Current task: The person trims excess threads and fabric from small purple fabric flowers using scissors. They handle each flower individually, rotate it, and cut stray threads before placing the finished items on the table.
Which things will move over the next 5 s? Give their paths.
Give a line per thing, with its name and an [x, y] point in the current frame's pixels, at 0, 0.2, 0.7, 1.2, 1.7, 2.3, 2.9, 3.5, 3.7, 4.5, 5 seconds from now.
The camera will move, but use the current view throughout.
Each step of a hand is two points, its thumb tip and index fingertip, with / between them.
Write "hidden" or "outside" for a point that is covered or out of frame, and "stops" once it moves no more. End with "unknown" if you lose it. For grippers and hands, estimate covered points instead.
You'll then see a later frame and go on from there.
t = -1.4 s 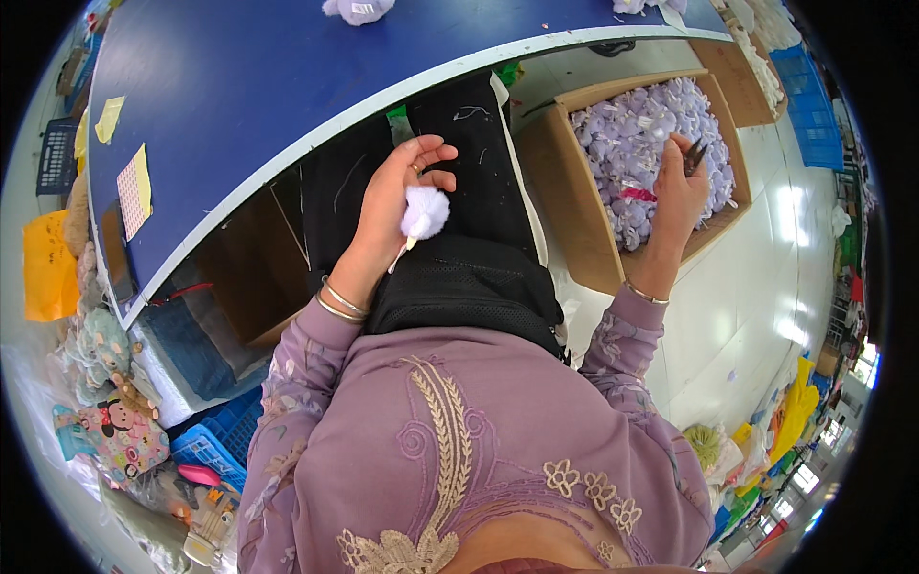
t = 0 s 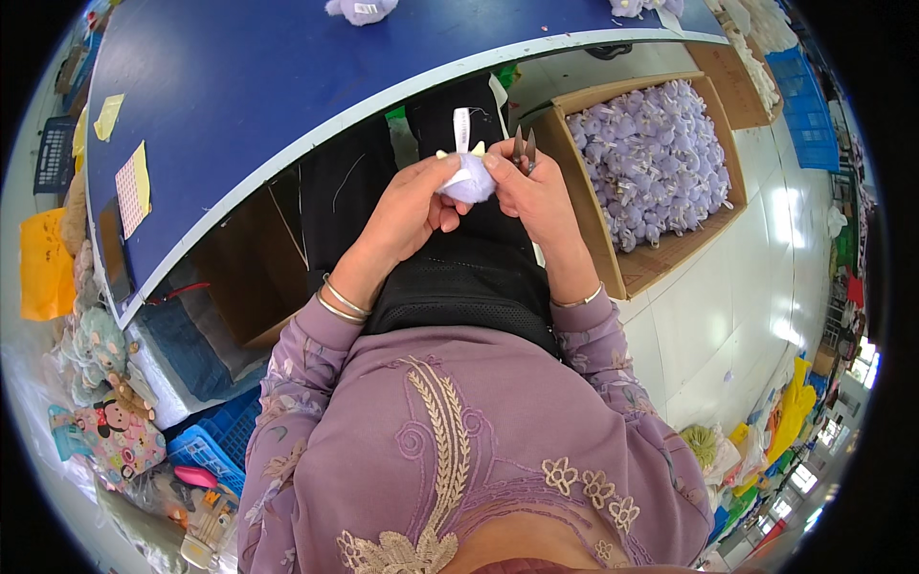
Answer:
thread snips with pink cord: [524, 154] [528, 152] [534, 153] [668, 158] [596, 138] [532, 159] [545, 175] [532, 167] [521, 167] [497, 182] [492, 167]
small purple plush piece: [468, 177] [471, 166] [487, 166] [613, 129] hidden hidden hidden hidden hidden hidden hidden
small purple plush piece: [363, 9] [363, 9] [363, 9] [363, 9] [373, 13] [478, 154] [462, 171] [455, 168] [456, 163] [462, 158] [463, 155]
left hand: [448, 156]/[471, 168] [446, 150]/[463, 148] [467, 164]/[477, 144] [446, 114]/[454, 83] [391, 18]/outside [475, 189]/[487, 104] [474, 181]/[476, 156] [464, 162]/[473, 156] [466, 164]/[470, 150] [457, 156]/[461, 154] [459, 158]/[461, 151]
right hand: [491, 156]/[488, 161] [500, 156]/[497, 164] [505, 160]/[501, 164] [637, 142]/[630, 135] [569, 132]/[559, 129] [493, 170]/[491, 145] [501, 174]/[501, 163] [495, 166]/[497, 161] [494, 165]/[497, 167] [495, 190]/[507, 204] [485, 176]/[500, 193]

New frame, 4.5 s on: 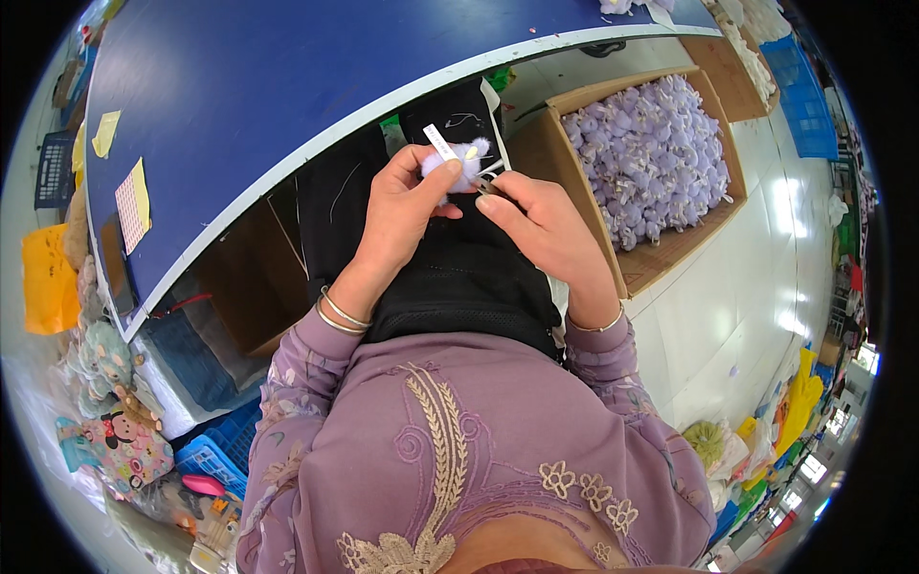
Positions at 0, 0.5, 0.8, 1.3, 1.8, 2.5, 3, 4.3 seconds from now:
thread snips with pink cord: [490, 188] [485, 173] [484, 174] [508, 166] [533, 158] [516, 175] [515, 180] [567, 167]
small purple plush piece: [455, 165] [456, 161] [456, 161] [457, 164] [461, 172] [456, 174] [465, 177] [518, 169]
left hand: [450, 163]/[454, 161] [452, 166]/[454, 158] [454, 165]/[455, 158] [458, 168]/[460, 158] [470, 196]/[463, 133] [458, 190]/[458, 150] [478, 200]/[466, 157] [469, 165]/[469, 149]
right hand: [488, 196]/[501, 210] [478, 183]/[494, 198] [478, 182]/[496, 197] [523, 154]/[512, 173] [494, 170]/[498, 169] [484, 184]/[492, 174] [479, 188]/[489, 163] [549, 164]/[559, 169]

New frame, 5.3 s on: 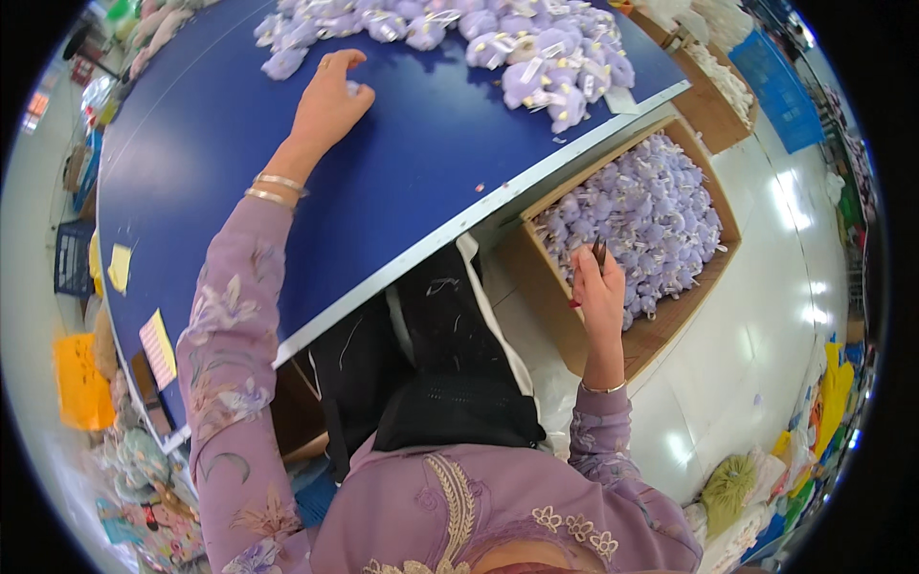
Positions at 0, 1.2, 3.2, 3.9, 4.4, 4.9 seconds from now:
thread snips with pink cord: [599, 255] [420, 166] [469, 305] [484, 307] [533, 315] [491, 321]
small purple plush piece: hidden [392, 169] [445, 330] [457, 328] hidden hidden
small purple plush piece: hidden hidden [441, 363] [451, 365] [447, 342] [459, 328]
small purple plush piece: [350, 89] [378, 134] [421, 383] [422, 383] [421, 371] [431, 378]
left hand: [367, 88]/[363, 59] [403, 185]/[393, 144] [432, 338]/[443, 337] [429, 328]/[454, 338] [425, 334]/[449, 309] [446, 348]/[451, 312]
right hand: [589, 245]/[576, 254] [403, 160]/[405, 157] [453, 317]/[455, 322] [470, 325]/[465, 317] [509, 322]/[504, 300] [471, 343]/[470, 338]

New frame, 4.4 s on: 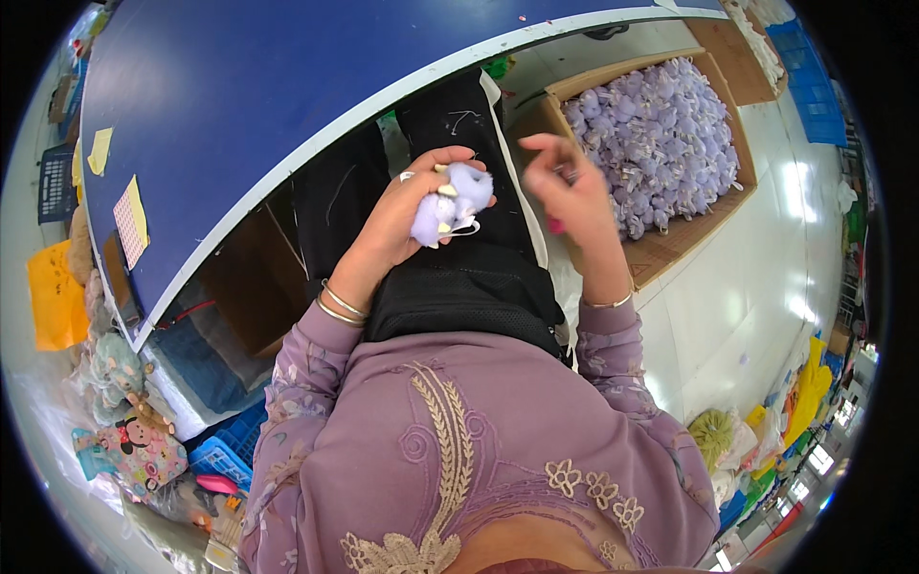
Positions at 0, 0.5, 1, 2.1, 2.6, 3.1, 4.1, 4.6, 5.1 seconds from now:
thread snips with pink cord: [566, 172] [519, 170] [513, 168] [503, 194] [540, 156] [539, 146] [494, 201] [494, 204] [520, 169]
small purple plush piece: [468, 187] [483, 172] [479, 166] hidden hidden hidden hidden hidden hidden
small purple plush piece: [434, 220] [445, 229] [443, 219] [456, 168] [464, 214] [447, 211] [447, 206] [448, 209] [452, 189]
left hand: [444, 171]/[472, 152] [468, 189]/[473, 156] [454, 172]/[461, 155] [460, 196]/[461, 142] [464, 209]/[478, 184] [460, 198]/[465, 191] [462, 208]/[463, 192] [465, 213]/[465, 196] [431, 167]/[456, 163]
right hand: [538, 175]/[533, 153] [495, 191]/[492, 189] [498, 180]/[500, 193] [470, 200]/[479, 191] [511, 171]/[504, 180] [521, 159]/[513, 173] [483, 212]/[490, 215] [484, 215]/[493, 217] [496, 185]/[497, 168]

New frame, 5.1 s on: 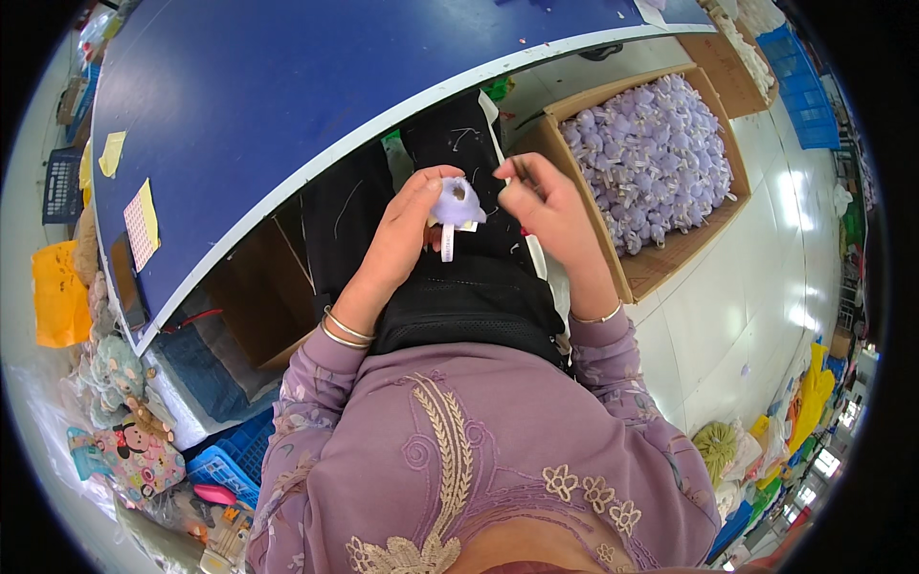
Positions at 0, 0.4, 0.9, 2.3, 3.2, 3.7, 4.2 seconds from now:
thread snips with pink cord: [520, 182] [585, 151] [649, 123] outside [625, 112] [660, 182] [651, 191]
small purple plush piece: [457, 202] [498, 195] hidden hidden hidden hidden hidden
small white plush piece: hidden hidden hidden outside [603, 98] [637, 159] [610, 171]
small purple plush piece: hidden hidden hidden [387, 52] [378, 62] [374, 68] [383, 97]
small purple plush piece: hidden hidden hidden [384, 12] [372, 21] [366, 27] [383, 62]
left hand: [437, 180]/[460, 178] [455, 187]/[477, 183] [527, 75]/[514, 16] [409, 56]/[399, 21] unknown
right hand: [498, 197]/[499, 182] [508, 208]/[522, 187] [636, 117]/[620, 117] outside [613, 103]/[587, 89] [634, 185]/[633, 146] [609, 201]/[629, 160]

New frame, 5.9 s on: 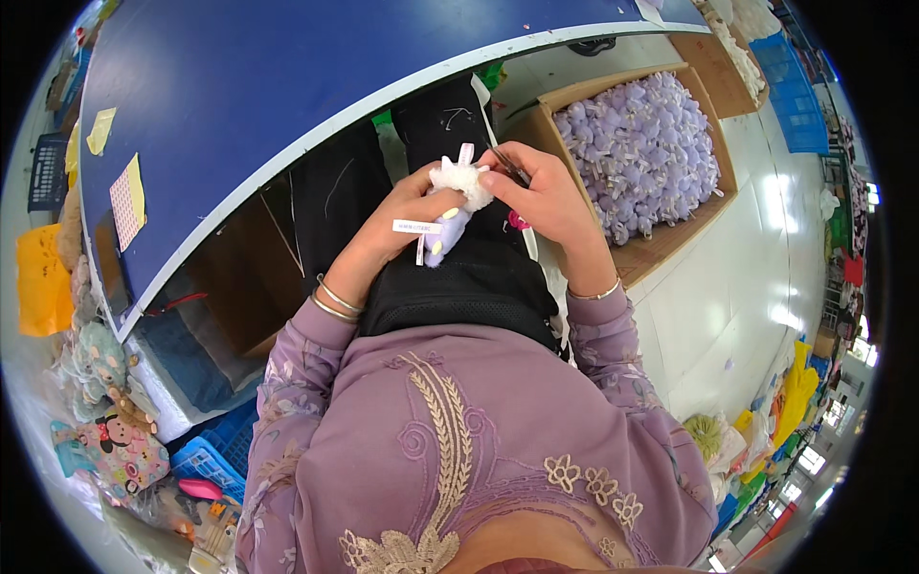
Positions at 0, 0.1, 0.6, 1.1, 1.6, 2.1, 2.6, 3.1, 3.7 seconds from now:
thread snips with pink cord: [511, 169] [512, 170] [574, 177] [511, 196] [505, 171] [515, 148] [508, 155] [508, 156] [502, 162]
small white plush piece: [461, 182] [463, 184] [519, 177] hidden hidden hidden hidden hidden hidden
small purple plush piece: [445, 232] [446, 234] [450, 233] [441, 198] [443, 199] [446, 208] [447, 209] stops
small purple plush piece: hidden hidden [470, 198] [468, 170] [474, 158] [473, 158] [472, 157] [465, 162] [467, 169]
left hand: [458, 197]/[465, 185] [461, 199]/[467, 186] [469, 192]/[479, 180] [434, 156]/[462, 151] [427, 146]/[455, 150] [447, 156]/[468, 165] [456, 172]/[464, 164] [442, 159]/[465, 162] [446, 167]/[459, 165]
right hand: [487, 173]/[488, 173] [488, 176]/[490, 179] [552, 174]/[552, 166] [471, 223]/[476, 188] [472, 184]/[471, 178] [492, 162]/[503, 180] [480, 171]/[482, 174] [480, 176]/[483, 178] [473, 177]/[482, 189]

